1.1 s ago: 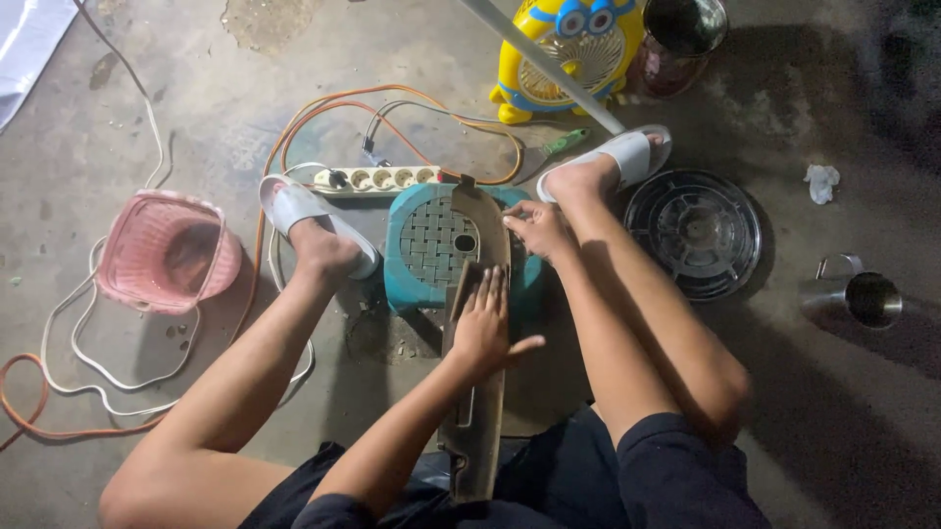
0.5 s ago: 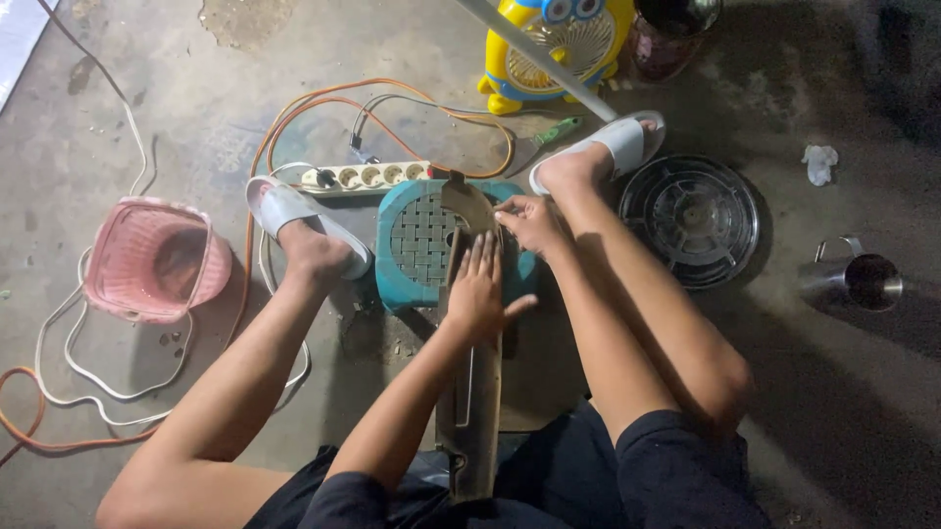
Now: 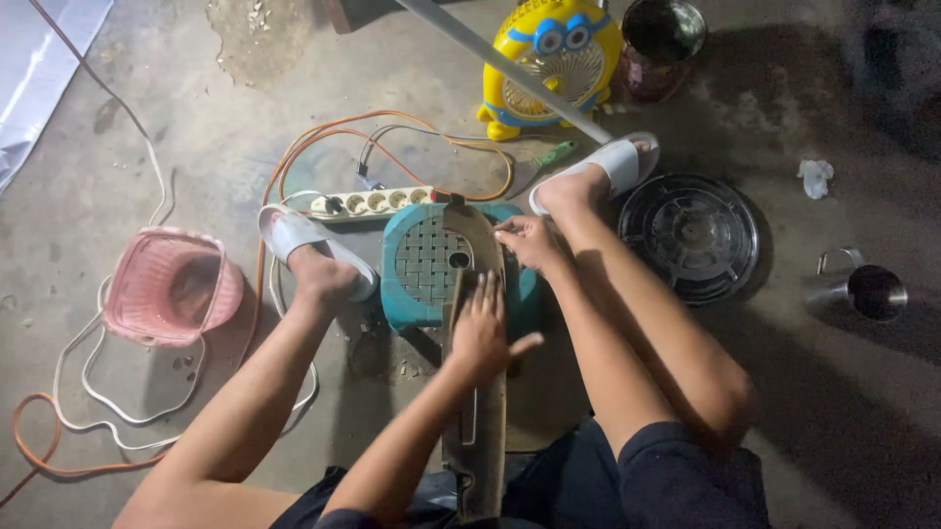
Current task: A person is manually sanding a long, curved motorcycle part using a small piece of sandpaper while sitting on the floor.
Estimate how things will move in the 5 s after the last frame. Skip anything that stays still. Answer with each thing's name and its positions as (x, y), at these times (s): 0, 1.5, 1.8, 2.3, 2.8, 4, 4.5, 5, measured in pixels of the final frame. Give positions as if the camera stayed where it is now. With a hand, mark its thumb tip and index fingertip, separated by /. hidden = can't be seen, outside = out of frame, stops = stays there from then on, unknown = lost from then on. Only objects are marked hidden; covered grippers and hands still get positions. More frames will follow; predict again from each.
folded dark sandpaper: (475, 294) (478, 303) (477, 280) (479, 294) (477, 302) (472, 259) (468, 361) (474, 298)
left hand: (546, 343)/(500, 282) (539, 354)/(501, 295) (541, 332)/(502, 277) (544, 338)/(503, 283) (545, 347)/(500, 293) (539, 304)/(499, 254) (531, 428)/(501, 357) (537, 347)/(501, 287)

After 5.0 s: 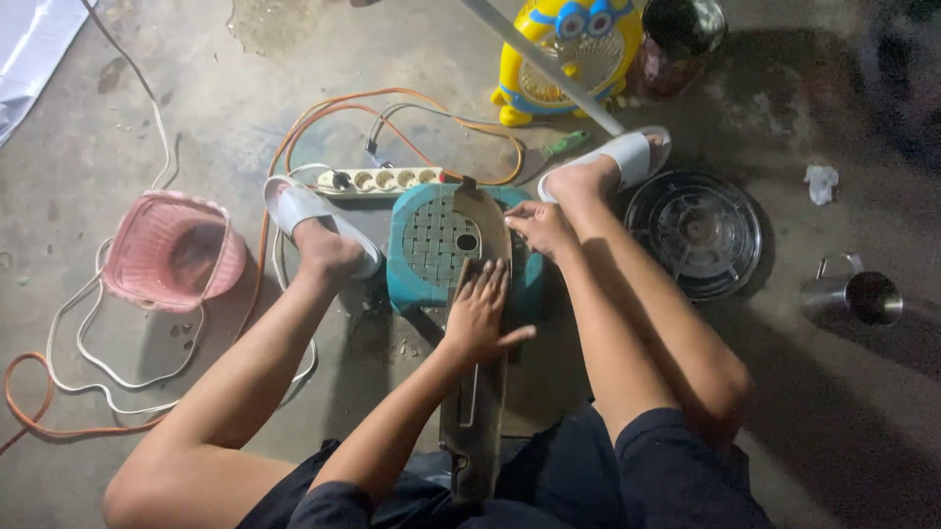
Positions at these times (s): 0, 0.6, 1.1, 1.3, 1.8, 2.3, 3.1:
folded dark sandpaper: (479, 281) (476, 304) (478, 290) (477, 295) (477, 257) (483, 253) (483, 299)
left hand: (541, 332)/(507, 272) (546, 361)/(503, 293) (503, 313)/(504, 286) (499, 311)/(496, 292) (502, 264)/(503, 247) (504, 266)/(506, 243) (499, 308)/(508, 281)

